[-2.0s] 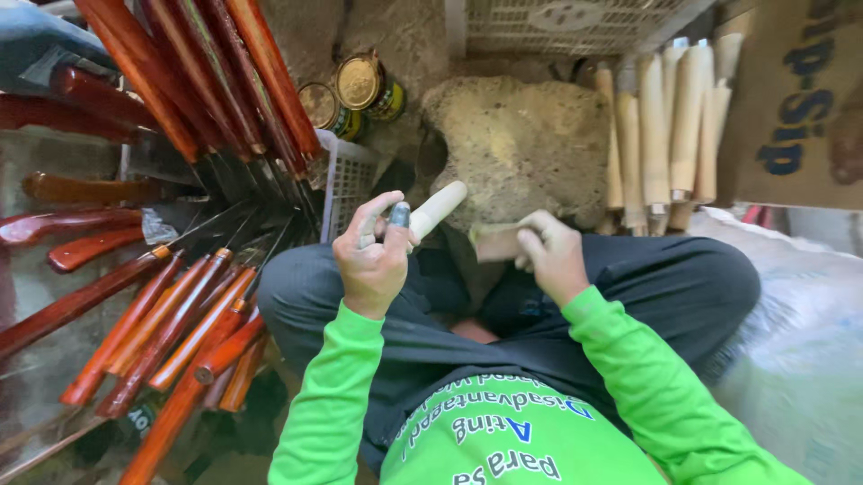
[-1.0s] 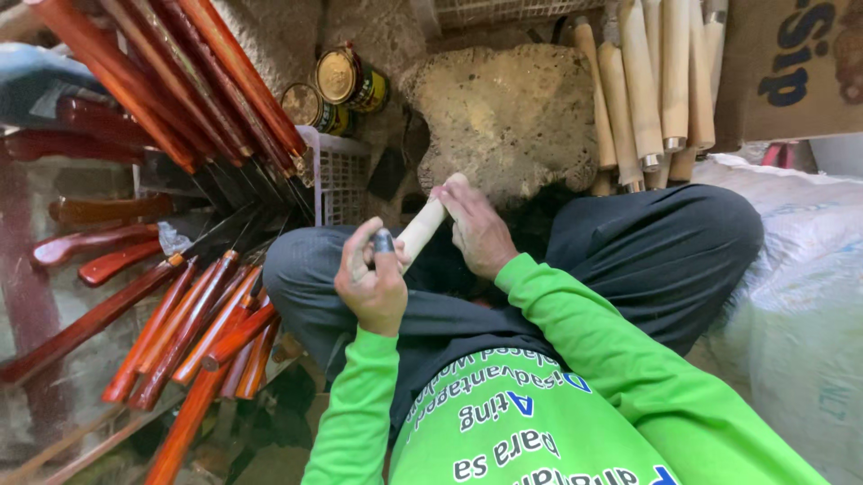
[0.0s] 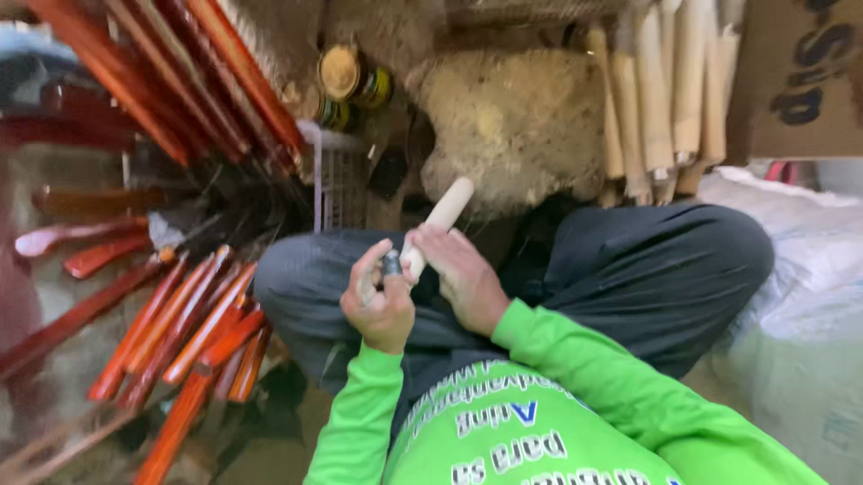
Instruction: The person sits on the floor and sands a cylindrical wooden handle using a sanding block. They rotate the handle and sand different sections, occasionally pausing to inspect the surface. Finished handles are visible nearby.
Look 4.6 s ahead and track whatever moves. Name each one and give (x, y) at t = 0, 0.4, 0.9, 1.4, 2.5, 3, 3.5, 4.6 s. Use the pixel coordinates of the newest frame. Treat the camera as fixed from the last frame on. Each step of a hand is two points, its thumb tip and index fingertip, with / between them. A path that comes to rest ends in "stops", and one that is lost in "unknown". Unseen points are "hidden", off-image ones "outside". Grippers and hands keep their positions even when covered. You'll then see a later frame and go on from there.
pale cylindrical wooden handle: (433, 229) (430, 233) (416, 239) (414, 236) (420, 238) (416, 240) stops
left hand: (389, 263)/(383, 245) (386, 267)/(380, 251) (361, 257)/(355, 241) (377, 251)/(374, 228) (365, 263)/(364, 245) (363, 264)/(361, 244) (355, 260)/(355, 242) (349, 255)/(349, 237)
right hand: (448, 251)/(426, 224) (438, 237)/(425, 220) (446, 226)/(430, 193) (453, 207)/(433, 173) (423, 241)/(408, 223) (446, 221)/(431, 188) (439, 248)/(413, 215) (431, 247)/(406, 210)

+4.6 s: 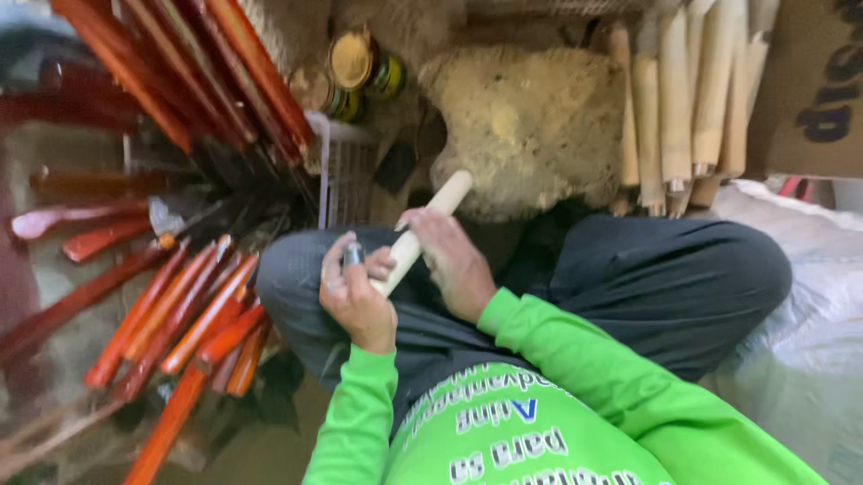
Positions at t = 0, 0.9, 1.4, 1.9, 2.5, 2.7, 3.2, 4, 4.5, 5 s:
folded reddish-brown sandpaper: hidden (443, 182) (432, 189) (429, 194) (429, 191) (444, 179) (438, 182) (459, 187) (455, 188) (429, 216)
left hand: (354, 253)/(355, 235) (398, 263)/(388, 235) (377, 260)/(371, 243) (373, 257)/(369, 240) (367, 254)/(366, 240) (372, 255)/(376, 235) (364, 252)/(371, 241) (356, 241)/(376, 235) (351, 254)/(363, 248) (347, 255)/(358, 246)
right hand: (437, 249)/(415, 211) (457, 202)/(436, 169) (442, 224)/(423, 196) (448, 223)/(430, 194) (440, 210)/(425, 194) (456, 193)/(440, 161) (446, 214)/(424, 183) (472, 206)/(445, 167) (455, 212)/(438, 182) (459, 231)/(433, 198)

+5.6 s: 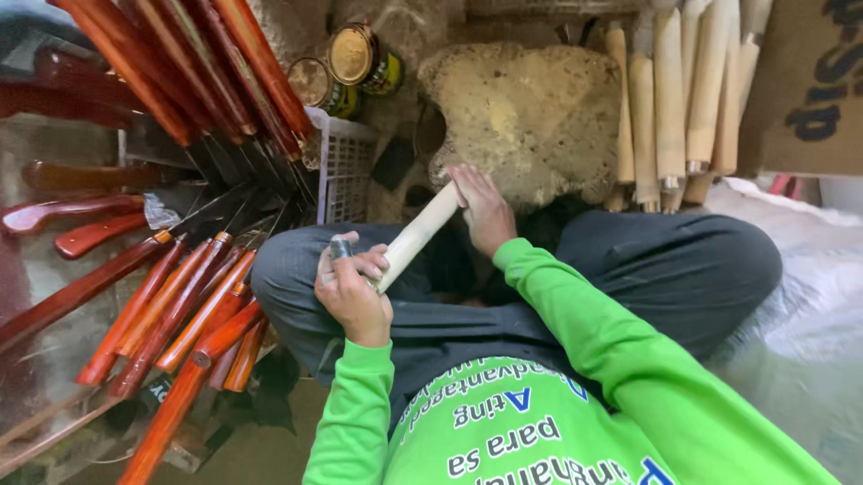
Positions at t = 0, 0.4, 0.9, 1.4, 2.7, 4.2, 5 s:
pale cylindrical wooden handle: (418, 233) (420, 233) (421, 232) (420, 233) (434, 263) (464, 316) (434, 339)
folded reddish-brown sandpaper: (456, 183) (441, 208) (421, 240) (439, 189) (531, 185) (519, 216) (505, 224)
left hand: (341, 246)/(356, 239) (342, 246)/(357, 240) (344, 249)/(355, 239) (342, 246)/(355, 237) (277, 267)/(315, 258) (443, 372)/(457, 335) (428, 289)/(467, 309)
right hand: (458, 214)/(440, 179) (465, 209)/(445, 175) (443, 238)/(422, 208) (458, 217)/(431, 188) (561, 204)/(530, 185) (534, 253)/(509, 206) (530, 239)/(496, 215)

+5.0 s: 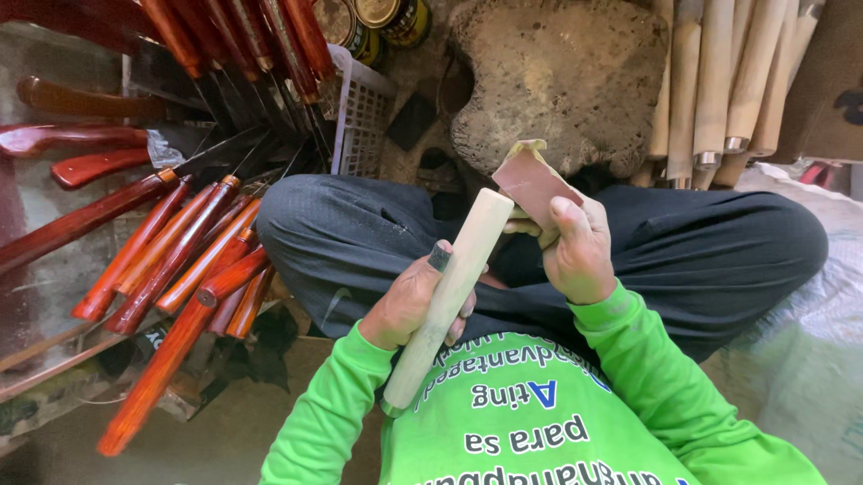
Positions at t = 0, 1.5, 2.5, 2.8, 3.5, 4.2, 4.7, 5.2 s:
pale cylindrical wooden handle: (448, 299) (483, 205) (469, 216) (470, 214) (475, 212) stops
folded reddish-brown sandpaper: (534, 185) (543, 147) hidden hidden hidden hidden hidden hidden
left hand: (447, 246)/(484, 273) (472, 191)/(496, 213) (457, 239)/(474, 243) (460, 240)/(474, 246) (453, 229)/(476, 252) (454, 232)/(476, 252) (455, 232)/(477, 249) (458, 230)/(480, 255)
right hand: (559, 201)/(524, 175) (551, 163)/(545, 135) (482, 189)/(475, 150) (485, 153)/(483, 115) (491, 162)/(487, 123) (489, 170)/(487, 131) (492, 181)/(487, 143) (487, 193)/(479, 155)

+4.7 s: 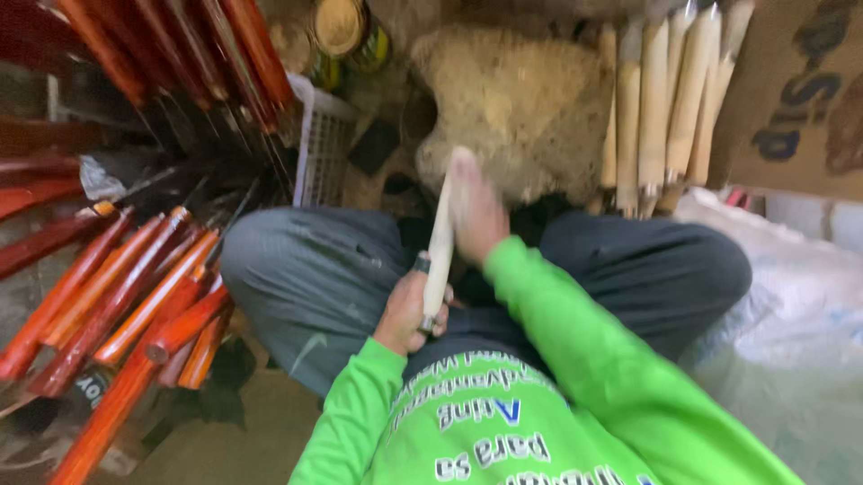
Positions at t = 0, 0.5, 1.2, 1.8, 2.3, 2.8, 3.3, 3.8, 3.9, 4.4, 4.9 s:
pale cylindrical wooden handle: (442, 240) (445, 237) (439, 222) (529, 221) (528, 236) (531, 223) (530, 215) (524, 207) (524, 207) (533, 206) (543, 208)
folded reddish-brown sandpaper: hidden hidden hidden (491, 156) (490, 128) (440, 150) (504, 179) hidden hidden hidden hidden
left hand: (421, 258)/(444, 274) (425, 256)/(447, 280) (415, 249)/(440, 260) (486, 190)/(477, 160) (498, 152)/(512, 99) (465, 151)/(464, 145) (523, 174)/(529, 148) (525, 221)/(540, 183) (531, 208)/(542, 176) (532, 170)/(545, 141) (533, 155)/(549, 132)
right hand: (456, 208)/(451, 171) (452, 220)/(443, 183) (480, 184)/(473, 131) (528, 203)/(513, 193) (546, 283)/(531, 250) (542, 285)/(557, 238) (540, 264)/(551, 218) (538, 266)/(550, 223) (541, 266)/(553, 225) (549, 261)/(561, 222) (566, 252)/(577, 219)

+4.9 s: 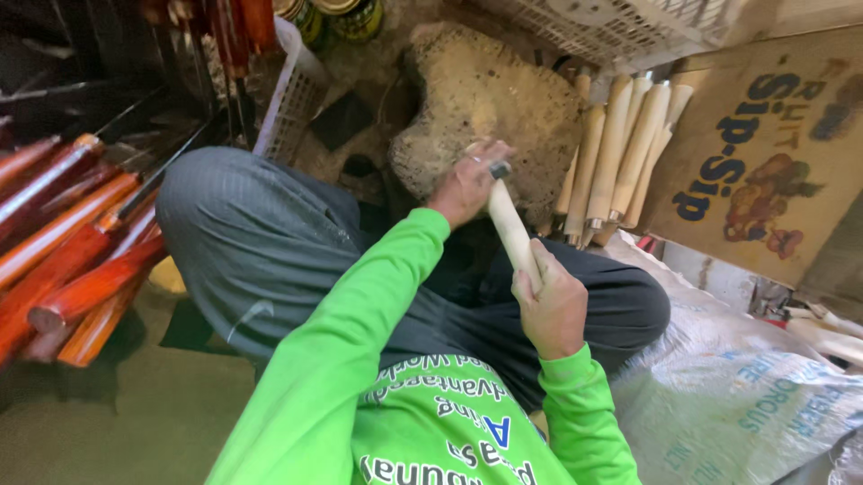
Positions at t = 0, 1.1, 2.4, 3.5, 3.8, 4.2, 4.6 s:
pale cylindrical wooden handle: (508, 222) (546, 192) (549, 196) (539, 194) (534, 194) (528, 198) (519, 192)
left hand: (508, 170)/(527, 152) (523, 166)/(538, 141) (546, 189)/(559, 162) (507, 150)/(509, 124) (533, 195)/(549, 165) (530, 188)/(540, 166) (534, 198)/(550, 162)
right hand: (522, 267)/(537, 239) (610, 200)/(586, 194) (622, 202)/(585, 204) (592, 202)/(578, 198) (589, 213)/(576, 205) (575, 221)/(564, 209) (554, 214)/(551, 175)

